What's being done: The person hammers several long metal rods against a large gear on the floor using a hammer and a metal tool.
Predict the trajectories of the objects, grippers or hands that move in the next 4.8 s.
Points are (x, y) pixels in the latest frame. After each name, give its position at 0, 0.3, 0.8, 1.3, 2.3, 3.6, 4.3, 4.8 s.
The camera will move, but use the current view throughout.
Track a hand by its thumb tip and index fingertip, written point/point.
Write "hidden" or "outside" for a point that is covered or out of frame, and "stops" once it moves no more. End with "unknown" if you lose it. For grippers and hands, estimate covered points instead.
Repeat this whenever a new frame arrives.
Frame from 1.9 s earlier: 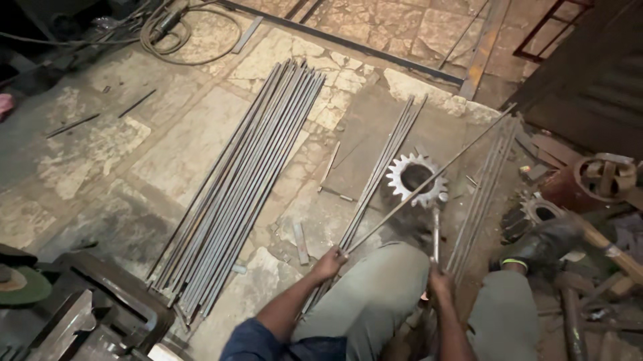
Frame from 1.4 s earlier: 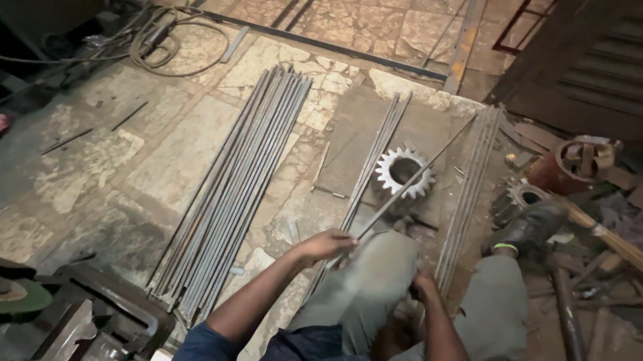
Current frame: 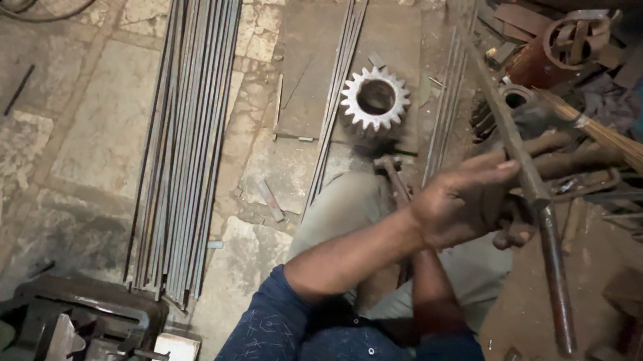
ball-peen hammer: (398, 185) (393, 181) (393, 177) (462, 91) (402, 144) (410, 150) (396, 147) (399, 144)
long thin metal rod: (499, 110) (452, 108) (375, 118) (368, 137) (421, 145) (389, 112) (240, 23) outside
left hand: (502, 163)/(538, 149) (447, 144)/(488, 153) (314, 210)/(312, 210) (289, 251)/(283, 248) (418, 162)/(432, 163) (334, 192)/(329, 196) (222, 63)/(258, 81) outside
right hand: (404, 190)/(403, 188) (404, 189)/(403, 188) (394, 197)/(387, 200) (438, 152)/(444, 139) (404, 176)/(407, 189) (404, 179)/(405, 189) (394, 168)/(398, 180) (397, 168)/(401, 181)

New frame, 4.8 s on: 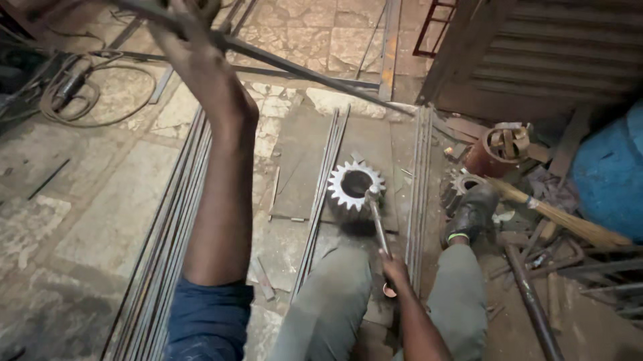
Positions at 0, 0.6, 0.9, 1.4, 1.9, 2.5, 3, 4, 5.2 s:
ball-peen hammer: (379, 223) (378, 223) (382, 230) (375, 223) (378, 230) (376, 230) (388, 231) (409, 199) (379, 221)
long thin metal rod: (251, 52) (314, 153) (371, 209) (413, 223) (423, 209) (413, 209) (342, 228) (323, 273) (307, 266)
left hand: (181, 13)/outside (317, 151)/(319, 150) (362, 216)/(372, 195) (403, 216)/(422, 227) (404, 191)/(426, 204) (393, 192)/(409, 183) (338, 248)/(338, 256) outside outside
right hand: (378, 244)/(383, 257) (378, 243)/(384, 253) (378, 247)/(382, 254) (386, 256)/(386, 259) (389, 262)/(388, 269) (390, 261)/(388, 272) (395, 260)/(393, 276) (406, 234)/(403, 240) (385, 245)/(391, 255)

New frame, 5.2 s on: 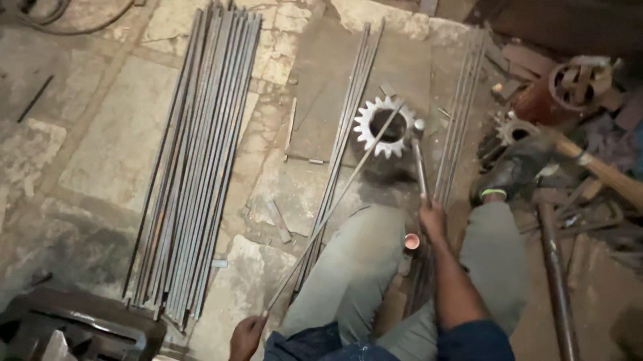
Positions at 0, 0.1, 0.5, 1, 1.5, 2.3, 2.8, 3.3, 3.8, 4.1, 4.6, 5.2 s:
ball-peen hammer: (420, 165) (421, 166) (430, 178) (432, 177) (425, 170) (423, 170) (427, 163) (426, 160) (422, 165) (425, 167) (421, 168) (417, 169)
long thin metal rod: (335, 206) (327, 191) (239, 154) hidden hidden hidden hidden hidden hidden hidden hidden hidden
long thin metal rod: hidden hidden hidden hidden (341, 162) (373, 140) (401, 130) (403, 123) (406, 137) (449, 147) (501, 159) (540, 136)
left hand: (267, 309)/(260, 327) (273, 290)/(267, 303) (230, 226)/(224, 228) (302, 210)/(296, 204) (324, 217)/(312, 214) (348, 187)/(346, 174) (331, 213)/(328, 215) (319, 211)/(312, 210) (332, 216)/(335, 222) (407, 221)/(415, 229) (481, 216)/(497, 226) (532, 200)/(546, 204)
right hand: (423, 193)/(426, 203) (426, 193)/(429, 206) (432, 201)/(429, 216) (435, 206)/(432, 215) (427, 199)/(425, 211) (426, 191)/(426, 200) (427, 189)/(427, 194) (427, 187)/(428, 196) (422, 188)/(423, 202) (424, 189)/(424, 198) (426, 195)/(422, 208) (426, 202)/(420, 217)

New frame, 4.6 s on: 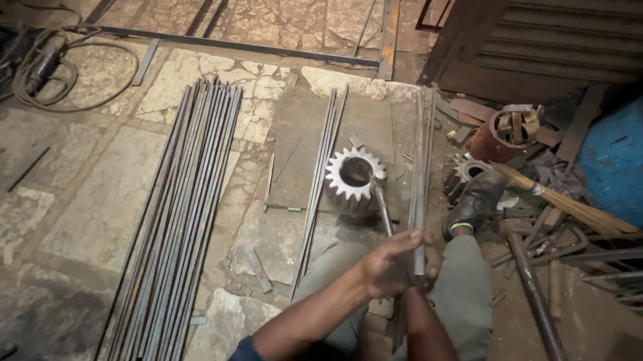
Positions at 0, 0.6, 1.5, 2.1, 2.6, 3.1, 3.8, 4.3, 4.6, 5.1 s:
ball-peen hammer: (384, 211) (381, 212) (404, 215) (409, 177) (391, 226) (378, 215) (418, 203) (451, 179) (416, 180) (389, 202)
long thin metal rod: (420, 186) (444, 165) (356, 207) (343, 222) (351, 225) (422, 175) (351, 217) (352, 212) (356, 212) (334, 235)
left hand: (415, 234)/(429, 241) (449, 215)/(461, 218) (338, 235)/(339, 244) (324, 252)/(326, 259) (349, 234)/(350, 241) (409, 164)/(426, 172) (353, 226)/(345, 237) (304, 291)/(304, 304) (295, 304)/(295, 310) (261, 344)/(262, 348)
right hand: (391, 234)/(391, 248) (393, 242)/(391, 258) (408, 243)/(402, 260) (404, 218)/(407, 214) (396, 250)/(398, 263) (385, 262)/(388, 259) (421, 234)/(412, 250) (432, 214)/(434, 199) (410, 211)/(407, 220) (392, 225)/(399, 232)

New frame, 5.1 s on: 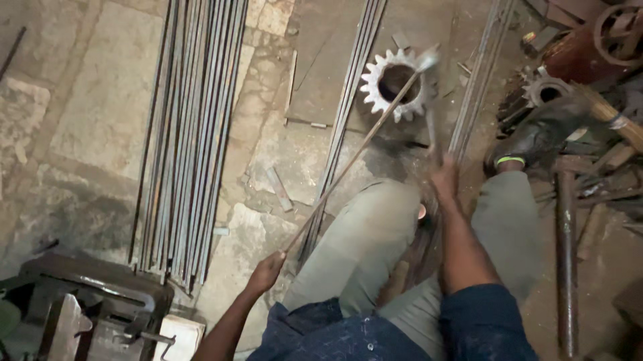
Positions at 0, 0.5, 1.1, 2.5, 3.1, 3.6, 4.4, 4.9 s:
ball-peen hammer: (432, 120) (415, 141) (412, 141) (412, 148) (513, 81) (426, 111) (415, 143) (410, 146)
long thin metal rod: (360, 152) (385, 101) (382, 114) (508, 109) (385, 116) (367, 141) (478, 155) (516, 139)
left hand: (283, 256)/(284, 256) (340, 182)/(335, 168) (337, 184)/(339, 188) (494, 176)/(519, 173) (327, 208)/(325, 205) (298, 250)/(294, 246) (469, 179)/(481, 194) (497, 166)/(511, 171)
right hand: (431, 149)/(436, 156) (414, 168)/(420, 183) (413, 168)/(416, 189) (424, 173)/(419, 195) (488, 138)/(468, 149) (426, 139)/(430, 153) (416, 179)/(424, 182) (412, 178)/(419, 184)

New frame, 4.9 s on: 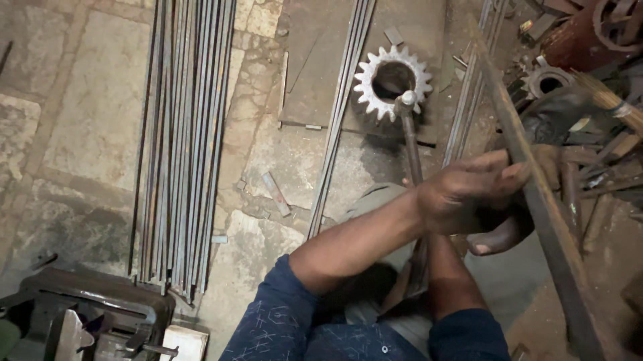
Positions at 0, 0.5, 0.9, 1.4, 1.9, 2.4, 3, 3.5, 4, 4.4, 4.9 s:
ball-peen hammer: (412, 145) (419, 147) (536, 78) (439, 107) (549, 32) (424, 124) (424, 126) stops
long thin metal rod: (517, 145) (372, 130) (377, 132) (346, 166) (339, 175) (337, 165) outside outside (335, 137) (341, 144) (389, 127)
left hand: (498, 175)/(514, 179) (375, 136)/(375, 140) (313, 215)/(314, 220) (280, 264)/(271, 279) (275, 272)/(261, 299) (281, 258)/(277, 267) (155, 14)/outside outside (312, 147)/(335, 128) (295, 213)/(300, 217) (373, 161)/(384, 148)
right hand: (415, 178)/(422, 185) (421, 176)/(426, 187) (497, 137)/(483, 149) (442, 137)/(446, 146) (496, 95)/(481, 100) (420, 157)/(436, 169) (419, 156)/(432, 161) (417, 155)/(429, 167) (418, 156)/(432, 162) (415, 160)/(428, 170) (414, 160)/(425, 168)

